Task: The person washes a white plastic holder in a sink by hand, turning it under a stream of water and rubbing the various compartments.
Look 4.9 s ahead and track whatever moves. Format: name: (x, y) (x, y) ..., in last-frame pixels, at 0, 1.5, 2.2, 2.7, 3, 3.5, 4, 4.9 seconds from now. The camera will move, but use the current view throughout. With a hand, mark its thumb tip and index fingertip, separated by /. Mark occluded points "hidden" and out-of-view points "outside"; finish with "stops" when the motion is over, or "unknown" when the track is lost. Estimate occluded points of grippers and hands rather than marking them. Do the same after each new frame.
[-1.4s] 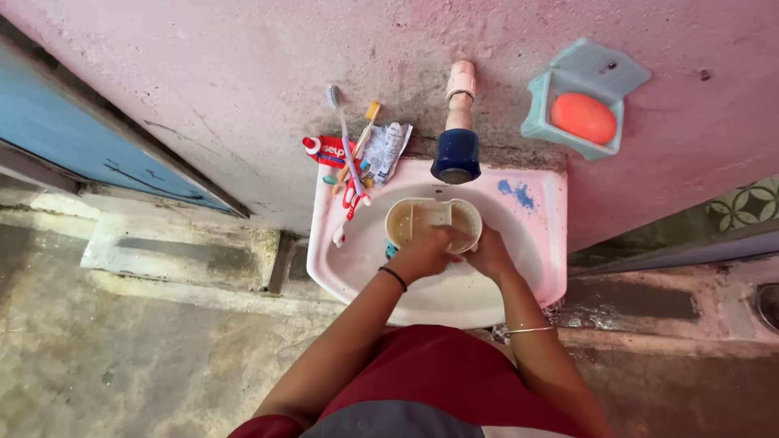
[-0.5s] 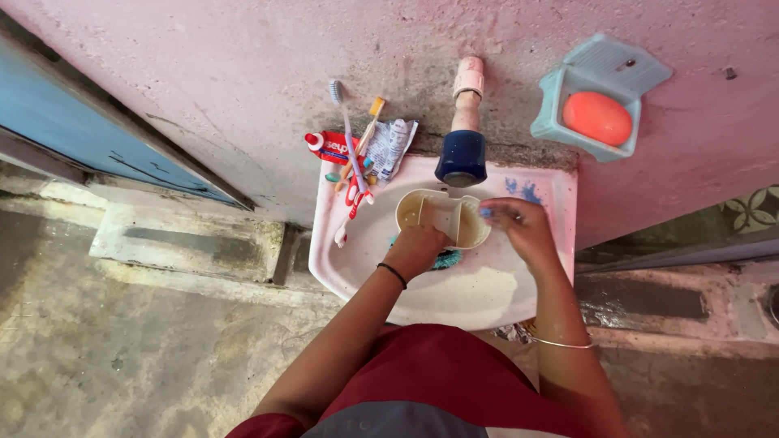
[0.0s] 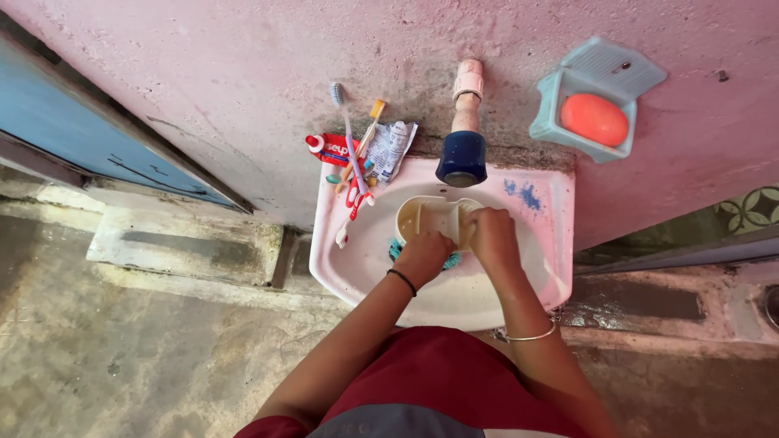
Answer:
white plastic toothbrush holder: (439, 224) (437, 244) (436, 246) (444, 240) (436, 232) (435, 226) (441, 215) (442, 225)
left hand: (438, 252)/(443, 252) (487, 155)/(456, 150) (466, 153)/(474, 148) (485, 164)/(465, 90) (413, 184)/(400, 176) (423, 223)/(394, 202) (419, 219)/(405, 204) (416, 245)/(413, 209)
right hand: (476, 224)/(466, 218) (455, 120)/(441, 119) (488, 157)/(484, 133) (452, 126)/(433, 139) (413, 160)/(410, 174) (408, 186)/(408, 188) (472, 198)/(469, 190) (477, 220)/(464, 209)

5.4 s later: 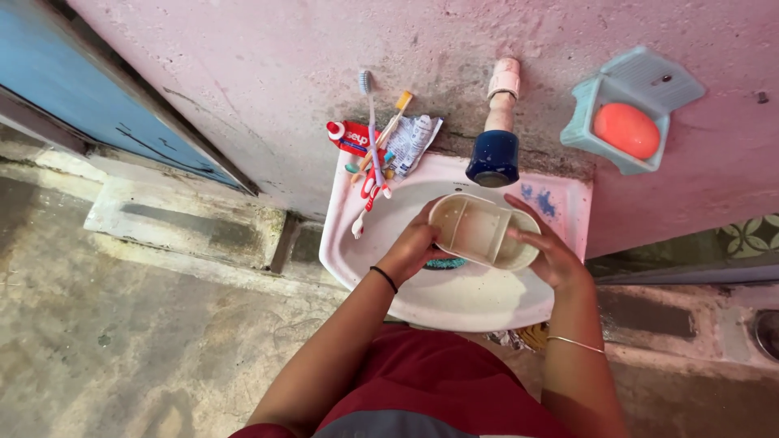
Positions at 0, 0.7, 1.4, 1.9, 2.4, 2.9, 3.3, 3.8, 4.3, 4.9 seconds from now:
white plastic toothbrush holder: (483, 231) (477, 234) (453, 225) (446, 212) (462, 210) (465, 189) (474, 197) (450, 183) (461, 186) (474, 202)
left hand: (439, 235)/(450, 200) (416, 216)/(433, 220) (414, 203)/(448, 207) (408, 200)/(422, 196) (416, 188)/(435, 180) (424, 177)/(446, 174) (431, 181)/(450, 177) (408, 179)/(433, 173) (415, 178)/(439, 174) (430, 186)/(444, 180)
right hand: (514, 233)/(505, 202) (516, 236)/(503, 220) (507, 188)/(502, 183) (450, 263)/(440, 262) (425, 241)/(418, 227) (426, 228)/(419, 223) (435, 241)/(431, 236) (417, 240)/(415, 226) (424, 230)/(414, 214) (432, 258)/(430, 222)

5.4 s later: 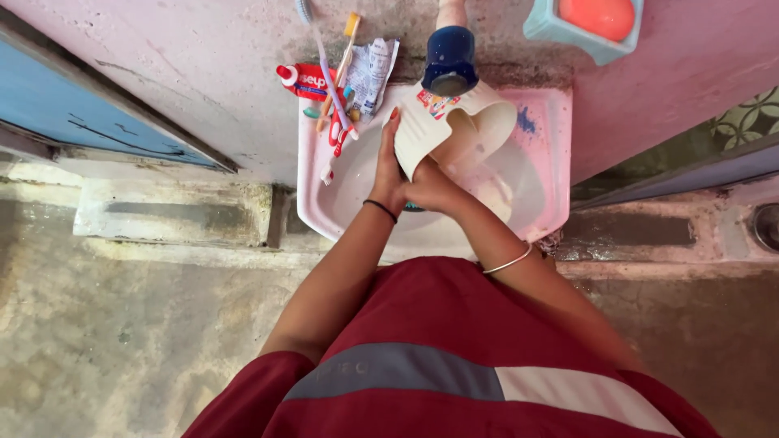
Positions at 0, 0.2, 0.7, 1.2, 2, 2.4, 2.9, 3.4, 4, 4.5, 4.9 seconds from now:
white plastic toothbrush holder: (452, 130) (450, 139) (445, 129) (446, 135) (412, 134) (417, 140) (447, 128) (480, 141) (449, 166) (443, 184) (466, 132)
dark blue tap knob: (450, 61) (450, 61) (450, 61) (450, 61) (450, 61) (450, 61) (450, 61) (450, 61) (457, 57) (448, 42) (447, 51)
left hand: (393, 119)/(409, 110) (397, 119)/(410, 108) (390, 127)/(405, 114) (408, 135)/(424, 132) (405, 136)/(424, 133) (409, 144)/(431, 147) (393, 178)/(396, 170) (403, 126)/(392, 114) (448, 35)/(431, 38) (462, 73)/outside (400, 125)/(417, 109)
right hand: (404, 185)/(396, 143) (412, 198)/(400, 159) (409, 191)/(399, 150) (429, 194)/(411, 157) (413, 163)/(422, 142) (442, 141)/(452, 159) (388, 175)/(412, 175) (413, 146)/(418, 153) (455, 48)/(428, 50) (449, 41)/(430, 40) (411, 90)/(425, 114)

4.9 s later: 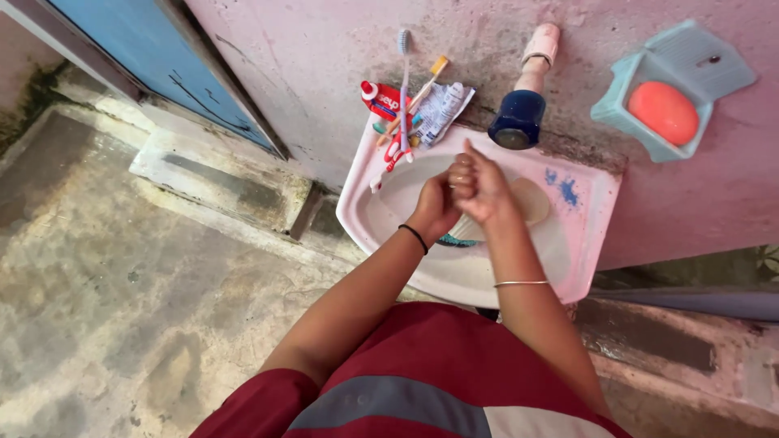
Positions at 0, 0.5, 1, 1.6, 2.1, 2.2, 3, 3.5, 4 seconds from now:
left hand: (450, 169)/(470, 159) (465, 165)/(466, 169) (471, 143)/(488, 141) (493, 162)/(492, 165) (491, 177)/(482, 179) (494, 168)/(476, 186) (453, 143)/(487, 139) (469, 144)/(500, 145) (469, 146)/(496, 150)
right hand: (469, 142)/(476, 166) (485, 137)/(479, 169) (497, 142)/(486, 169) (481, 171)/(473, 161) (494, 192)/(492, 192) (491, 182)/(492, 184) (457, 170)/(470, 139) (452, 169)/(478, 141) (465, 185)/(477, 148)

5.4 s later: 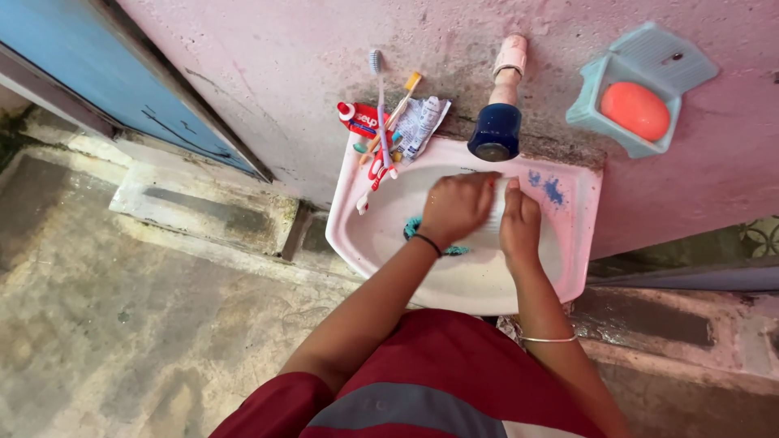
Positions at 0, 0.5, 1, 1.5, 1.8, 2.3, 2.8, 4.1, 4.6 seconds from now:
left hand: (489, 185)/(491, 177) (500, 197)/(504, 177) (503, 205)/(511, 181) (504, 204)/(507, 180) (471, 168)/(472, 155) (466, 163)/(472, 166) (477, 166)/(471, 177) (485, 238)/(462, 174) (494, 233)/(491, 166)
right hand: (515, 182)/(498, 199) (519, 183)/(500, 193) (521, 186)/(501, 193) (525, 187)/(502, 203) (534, 186)/(517, 215) (532, 187)/(512, 215) (524, 190)/(511, 220) (561, 184)/(543, 198) (509, 184)/(506, 212)

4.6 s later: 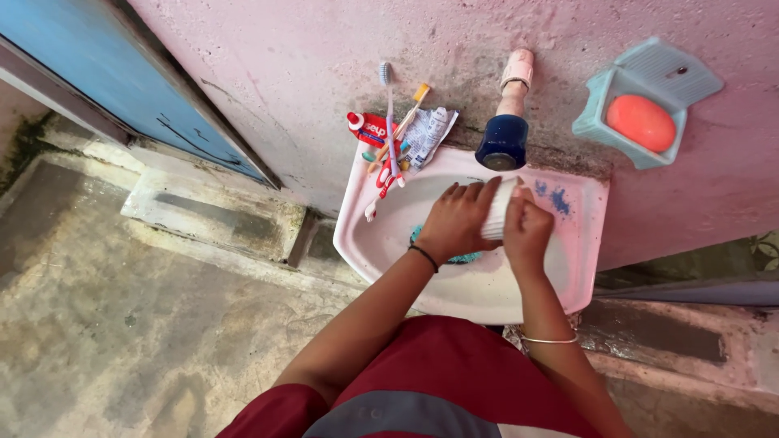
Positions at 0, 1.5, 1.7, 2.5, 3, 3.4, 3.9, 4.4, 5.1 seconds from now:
white plastic toothbrush holder: (497, 209) (490, 211) (485, 206) (477, 238) (467, 239) (464, 236) (469, 234) (484, 252) (474, 246)
dark blue tap knob: (503, 142) (503, 142) (503, 142) (503, 142) (503, 142) (503, 142) (503, 142) (524, 137) (495, 127)
left hand: (499, 242)/(497, 175) (473, 242)/(460, 184) (466, 237)/(450, 185) (448, 234)/(462, 211) (438, 216)/(463, 207) (434, 216)/(461, 206) (447, 201)/(460, 186) (532, 147)/(509, 102) (507, 143)/(487, 107)
right hand: (515, 194)/(512, 221) (453, 222)/(461, 222) (459, 231)/(457, 226) (507, 211)/(501, 197) (493, 225)/(503, 230) (490, 226)/(481, 212) (512, 201)/(513, 191) (504, 137)/(494, 132) (494, 126)/(485, 131)

